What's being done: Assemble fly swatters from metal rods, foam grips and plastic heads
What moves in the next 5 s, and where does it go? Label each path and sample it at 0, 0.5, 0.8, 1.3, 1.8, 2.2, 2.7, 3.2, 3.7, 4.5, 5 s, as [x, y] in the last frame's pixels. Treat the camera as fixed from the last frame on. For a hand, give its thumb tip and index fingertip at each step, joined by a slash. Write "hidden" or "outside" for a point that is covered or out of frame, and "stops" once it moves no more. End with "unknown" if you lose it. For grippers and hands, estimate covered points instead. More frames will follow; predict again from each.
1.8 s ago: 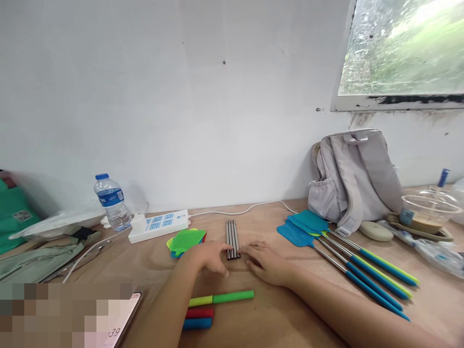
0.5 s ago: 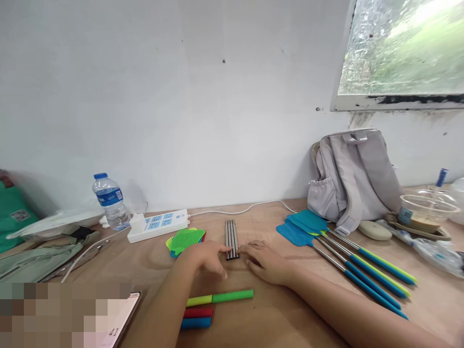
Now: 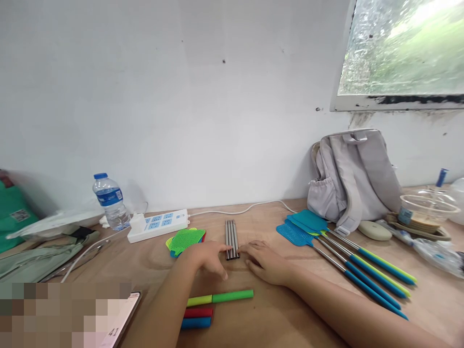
blue plastic swatter head: [308, 221] [308, 221] [308, 221] [308, 221] [308, 221] [308, 221] [309, 219] [313, 199] [164, 177] [165, 177] [175, 181]
metal rod: [343, 243] [343, 243] [343, 243] [343, 243] [343, 243] [343, 243] [345, 238] [353, 227] [234, 211] hidden hidden
blue foam grip: [386, 266] [386, 266] [386, 266] [386, 266] [386, 266] [386, 266] [376, 259] [392, 251] [341, 257] [243, 269] [260, 290]
left hand: [225, 283]/[233, 246] [225, 283]/[235, 246] [226, 282]/[235, 249] [227, 282]/[235, 250] [222, 271]/[232, 241] [223, 261]/[228, 235] [221, 220]/[220, 218] [246, 228]/[244, 232] [226, 195]/[234, 195] [215, 202]/[192, 215] [236, 215]/[206, 224]
right hand: [249, 263]/[236, 253] [250, 264]/[236, 252] [249, 263]/[234, 254] [250, 263]/[233, 253] [324, 266]/[313, 261] [373, 253]/[367, 247] [368, 256]/[361, 251] [371, 245]/[364, 240] [249, 223]/[240, 226] [203, 236]/[209, 241] [223, 260]/[247, 267]

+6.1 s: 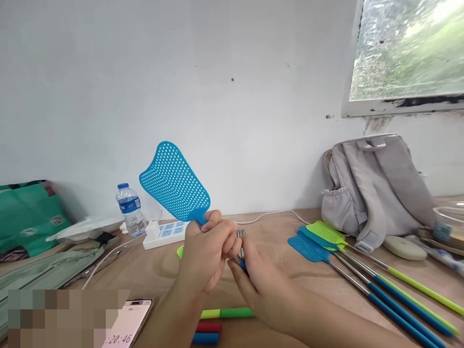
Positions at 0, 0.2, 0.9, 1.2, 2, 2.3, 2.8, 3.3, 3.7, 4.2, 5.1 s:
blue plastic swatter head: [174, 182] [169, 183] [177, 192] [177, 186] [79, 177] [82, 171] [86, 171] [194, 169] [197, 167] [209, 178] [193, 244]
metal rod: hidden hidden [237, 273] [229, 253] [174, 230] [174, 230] [174, 230] [220, 254] [229, 246] [246, 215] hidden
blue foam grip: [244, 269] [242, 261] [269, 317] [241, 263] [254, 284] [257, 320] [245, 323] stops
left hand: [238, 226]/[207, 236] [236, 225]/[204, 235] [242, 232]/[207, 239] [232, 219]/[205, 227] [158, 200]/[123, 217] [162, 199]/[128, 217] [158, 197]/[128, 214] [218, 208]/[213, 212] [217, 195]/[222, 203] [208, 195]/[206, 187] [194, 244]/[185, 248]
right hand: [231, 266]/[231, 263] [234, 261]/[236, 258] [248, 282]/[250, 296] [224, 264]/[229, 277] [254, 295]/[248, 298] [269, 331]/[265, 325] [268, 335]/[253, 329] [247, 282]/[238, 264] [227, 237]/[235, 236] [254, 227]/[239, 215] [252, 247]/[250, 245]

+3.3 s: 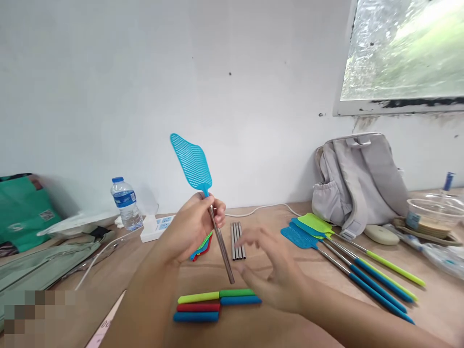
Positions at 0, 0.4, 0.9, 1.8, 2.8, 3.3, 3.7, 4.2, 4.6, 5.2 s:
blue plastic swatter head: [192, 162] [196, 151] [209, 169] [222, 219] [236, 227] [196, 228] [189, 228] [192, 231] [189, 229] [194, 236]
metal rod: [220, 241] [229, 231] [244, 205] hidden [270, 231] [302, 170] [328, 183] [306, 191] [266, 226] [244, 239]
left hand: [218, 198]/[214, 201] [218, 186]/[222, 194] [210, 186]/[206, 179] [199, 229]/[190, 233] [212, 240]/[219, 243] unknown
right hand: [246, 263]/[238, 248] [227, 224]/[235, 223] [251, 216]/[237, 206] [251, 231]/[248, 231] [271, 233]/[275, 246] [300, 174]/[303, 188] [348, 156]/[339, 177] [317, 157]/[310, 173] [257, 211]/[261, 207] [250, 235]/[241, 229]

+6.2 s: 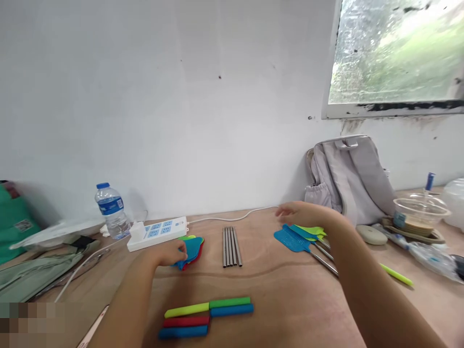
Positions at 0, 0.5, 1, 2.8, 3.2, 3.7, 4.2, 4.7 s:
blue foam grip: [232, 310] [232, 310] [232, 310] [232, 310] [232, 310] [232, 310] [232, 310] [243, 307]
yellow-green plastic swatter head: [312, 230] [312, 230] [312, 222] [271, 208] [258, 228] [263, 230] [267, 229] [261, 234]
metal rod: hidden hidden [336, 242] [293, 263] [276, 279] stops
yellow-green foam grip: [395, 275] hidden hidden outside [240, 327] [235, 321] [236, 315] [234, 315]
left hand: [183, 258]/[184, 259] [194, 246]/[193, 248] [205, 246]/[203, 250] outside [222, 339]/[248, 317] [221, 325]/[237, 307] [229, 323]/[245, 299] [243, 321]/[261, 313]

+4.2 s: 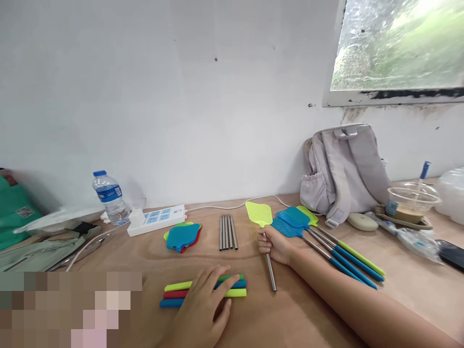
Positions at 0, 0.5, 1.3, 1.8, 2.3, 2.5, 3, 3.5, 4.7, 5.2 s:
yellow-green plastic swatter head: [259, 213] [256, 215] [256, 216] [255, 216] [255, 216] [255, 216] [255, 216] [255, 217] [251, 220] [248, 227]
metal rod: [269, 261] [269, 261] [270, 262] [270, 263] [269, 262] [269, 263] [269, 262] [269, 263] [271, 270] [268, 299]
green foam grip: [229, 277] [229, 277] [229, 277] [229, 277] [229, 277] [229, 277] [229, 277] [219, 275] [224, 277] [224, 276]
yellow-green foam grip: [180, 285] [180, 285] [192, 285] [195, 284] [192, 282] [194, 281] [190, 281] [169, 283] [172, 285] [195, 283]
red foam grip: [177, 294] [177, 294] [190, 295] [193, 292] [192, 292] [193, 291] [193, 289] [165, 290] [167, 293] [195, 290]
blue foam grip: [173, 303] [173, 303] [189, 305] [191, 301] [190, 300] [189, 298] [190, 296] [200, 292] [201, 296] [196, 297]
left hand: [223, 299]/[239, 278] [236, 297]/[254, 290] [182, 310]/[197, 273] [187, 307]/[200, 278] [185, 307]/[198, 291] [184, 305]/[197, 289] [189, 300]/[202, 286] [206, 302]/[214, 269] [208, 297]/[216, 282] [203, 295]/[199, 273]
right hand: [257, 231]/[266, 235] [257, 234]/[264, 235] [257, 233]/[267, 236] [257, 234]/[267, 236] [257, 234]/[267, 237] [257, 234]/[267, 237] [257, 234]/[267, 237] [257, 234]/[265, 237] [254, 244]/[262, 242] [248, 272]/[252, 263]

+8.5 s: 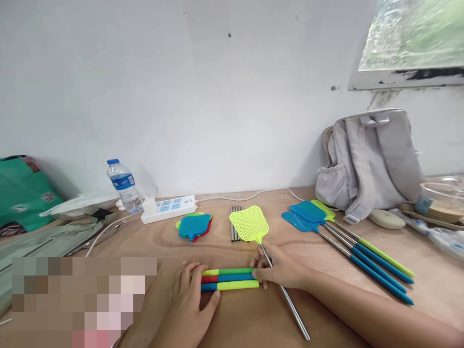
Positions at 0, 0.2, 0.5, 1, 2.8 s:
yellow-green plastic swatter head: [249, 223] [250, 222] [251, 220] [254, 207] [142, 163]
metal rod: [284, 291] [284, 288] [283, 284] [287, 269] [301, 191]
yellow-green foam grip: [210, 273] [211, 274] [192, 271] stops
red foam grip: [209, 279] [211, 282] [190, 279] stops
left hand: [212, 288]/[211, 270] [212, 288]/[210, 269] [210, 287]/[208, 267] [230, 278]/[228, 252] [164, 175]/[161, 196]
right hand: [255, 278]/[262, 260] [253, 268]/[261, 255] [254, 262]/[262, 249] [265, 223]/[265, 238] [290, 163]/[287, 178]

